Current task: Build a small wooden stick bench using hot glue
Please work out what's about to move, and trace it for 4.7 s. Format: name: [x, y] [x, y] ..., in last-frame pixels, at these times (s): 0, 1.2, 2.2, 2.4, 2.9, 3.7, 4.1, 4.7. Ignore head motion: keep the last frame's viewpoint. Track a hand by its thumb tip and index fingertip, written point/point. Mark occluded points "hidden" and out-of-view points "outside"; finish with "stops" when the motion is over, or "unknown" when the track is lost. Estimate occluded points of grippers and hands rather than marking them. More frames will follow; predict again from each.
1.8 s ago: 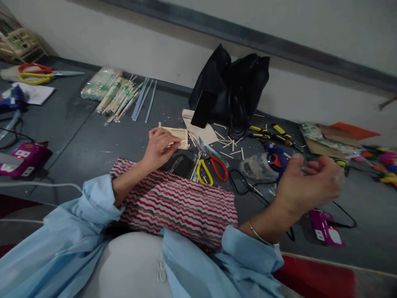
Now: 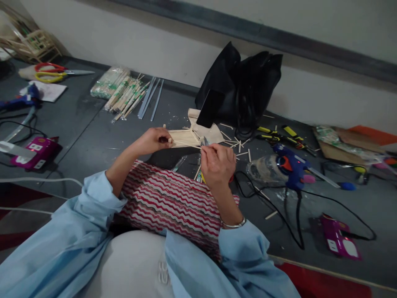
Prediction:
wooden stick bench: [181, 137] [184, 152] [183, 153] stops
left hand: [171, 144]/[169, 144] [174, 140]/[172, 147] [172, 142]/[171, 149] [172, 142]/[171, 149] [173, 143]/[170, 149] [174, 140]/[172, 148] [179, 136]/[173, 148] [183, 151]/[181, 152]
right hand: [203, 150]/[202, 147] [207, 153]/[201, 150] [203, 155]/[201, 153] [203, 155]/[201, 153] [202, 155]/[199, 154] [200, 155]/[197, 153] [200, 155]/[196, 152] [196, 154]/[193, 152]

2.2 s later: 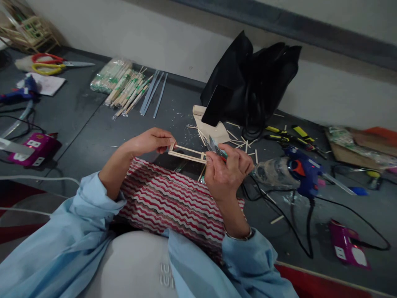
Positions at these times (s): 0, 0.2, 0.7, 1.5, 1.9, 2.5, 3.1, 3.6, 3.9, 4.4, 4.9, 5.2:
wooden stick bench: [187, 154] [187, 154] [187, 154] [186, 154] [185, 154] [185, 156] [182, 162] [182, 161] [180, 158] [189, 158] stops
left hand: [176, 143]/[174, 149] [176, 142]/[174, 149] [176, 143]/[173, 149] [178, 140]/[175, 148] [183, 136]/[177, 148] [187, 152]/[185, 153] [186, 153]/[182, 155] [185, 147]/[183, 149] [186, 150]/[183, 152] stops
right hand: [208, 156]/[206, 154] [208, 156]/[206, 154] [207, 157]/[204, 155] [205, 156]/[202, 154] [205, 156]/[201, 153] [201, 155]/[197, 152] [196, 168]/[209, 138] [203, 175]/[197, 169] [199, 168]/[198, 165] [202, 164]/[202, 161] stops

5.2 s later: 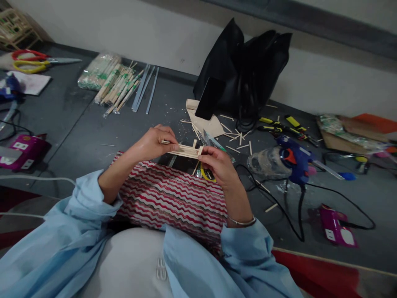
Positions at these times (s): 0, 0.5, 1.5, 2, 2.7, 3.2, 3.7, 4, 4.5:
wooden stick bench: [185, 151] [185, 151] [185, 151] [184, 148] [185, 147] [187, 145] [187, 146] [185, 143] [182, 145]
left hand: [179, 147]/[178, 148] [180, 147]/[177, 149] [180, 146]/[178, 148] [170, 142]/[172, 140] [171, 141]/[168, 141] [169, 142]/[169, 141] [175, 140]/[170, 141] [170, 140]/[168, 140] [160, 151]/[166, 149]
right hand: [197, 157]/[197, 154] [197, 157]/[197, 153] [196, 152]/[196, 150] [200, 150]/[201, 149] [202, 149]/[202, 145] [207, 146]/[207, 142] [205, 146]/[207, 143] [199, 149]/[201, 146] [194, 163]/[188, 154]

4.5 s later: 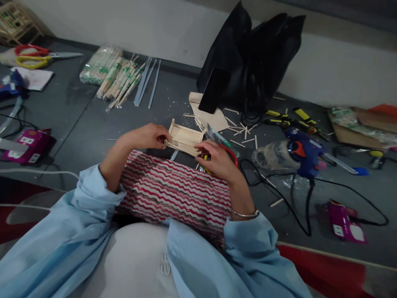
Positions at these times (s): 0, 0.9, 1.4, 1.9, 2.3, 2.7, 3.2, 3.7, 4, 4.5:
left hand: [163, 146]/[169, 144] [166, 143]/[164, 149] stops

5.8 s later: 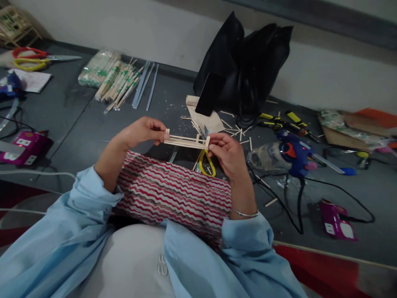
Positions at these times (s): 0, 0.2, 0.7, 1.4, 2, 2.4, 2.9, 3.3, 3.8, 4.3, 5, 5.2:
wooden stick bench: [186, 141] [186, 142] [187, 140] [187, 140] [188, 139] [191, 136] [190, 137] [191, 138] [194, 137] [189, 131] [190, 139] [190, 139]
left hand: [172, 139]/[165, 139] [173, 135]/[165, 137] [172, 128]/[166, 135] [173, 126]/[167, 133] [178, 151]/[181, 137] [184, 141]/[184, 139] [181, 142]/[188, 146] [181, 145]/[188, 148] [187, 143]/[187, 141] [182, 137]/[179, 131] [182, 140]/[179, 134] [181, 140]/[179, 134]
right hand: [207, 146]/[208, 137] [210, 142]/[210, 136] [207, 141]/[209, 135] [210, 137]/[209, 136] [207, 139]/[211, 135] [207, 138]/[211, 136] [209, 138]/[210, 138] [212, 139]/[209, 141] [221, 138]/[219, 142] [238, 131]/[231, 144] [233, 132]/[225, 144] [245, 128]/[233, 149]

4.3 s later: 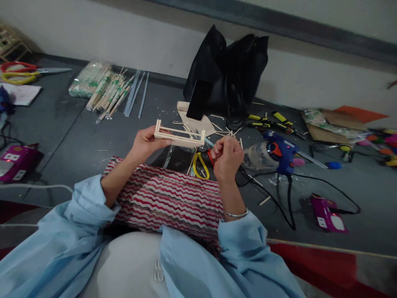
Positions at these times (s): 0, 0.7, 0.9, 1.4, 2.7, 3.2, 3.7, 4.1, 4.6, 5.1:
wooden stick bench: [179, 136] [181, 144] [180, 144] [181, 143] [170, 129] [179, 140] [185, 140] [192, 141] [176, 152] [180, 175]
left hand: [173, 142]/[170, 136] [172, 145]/[170, 139] [171, 145]/[169, 139] [172, 147]/[170, 141] [159, 132]/[158, 129] [172, 155]/[172, 149] [176, 155]/[184, 153] [153, 130]/[154, 104] [171, 143]/[184, 147] [174, 164]/[189, 173]
right hand: [225, 134]/[221, 146] [220, 135]/[215, 146] [231, 131]/[222, 151] [213, 137]/[202, 140] [212, 135]/[211, 142] [205, 136]/[194, 145] [196, 144]/[196, 142] [205, 144]/[206, 142] [194, 149]/[190, 140] [195, 150]/[187, 143]

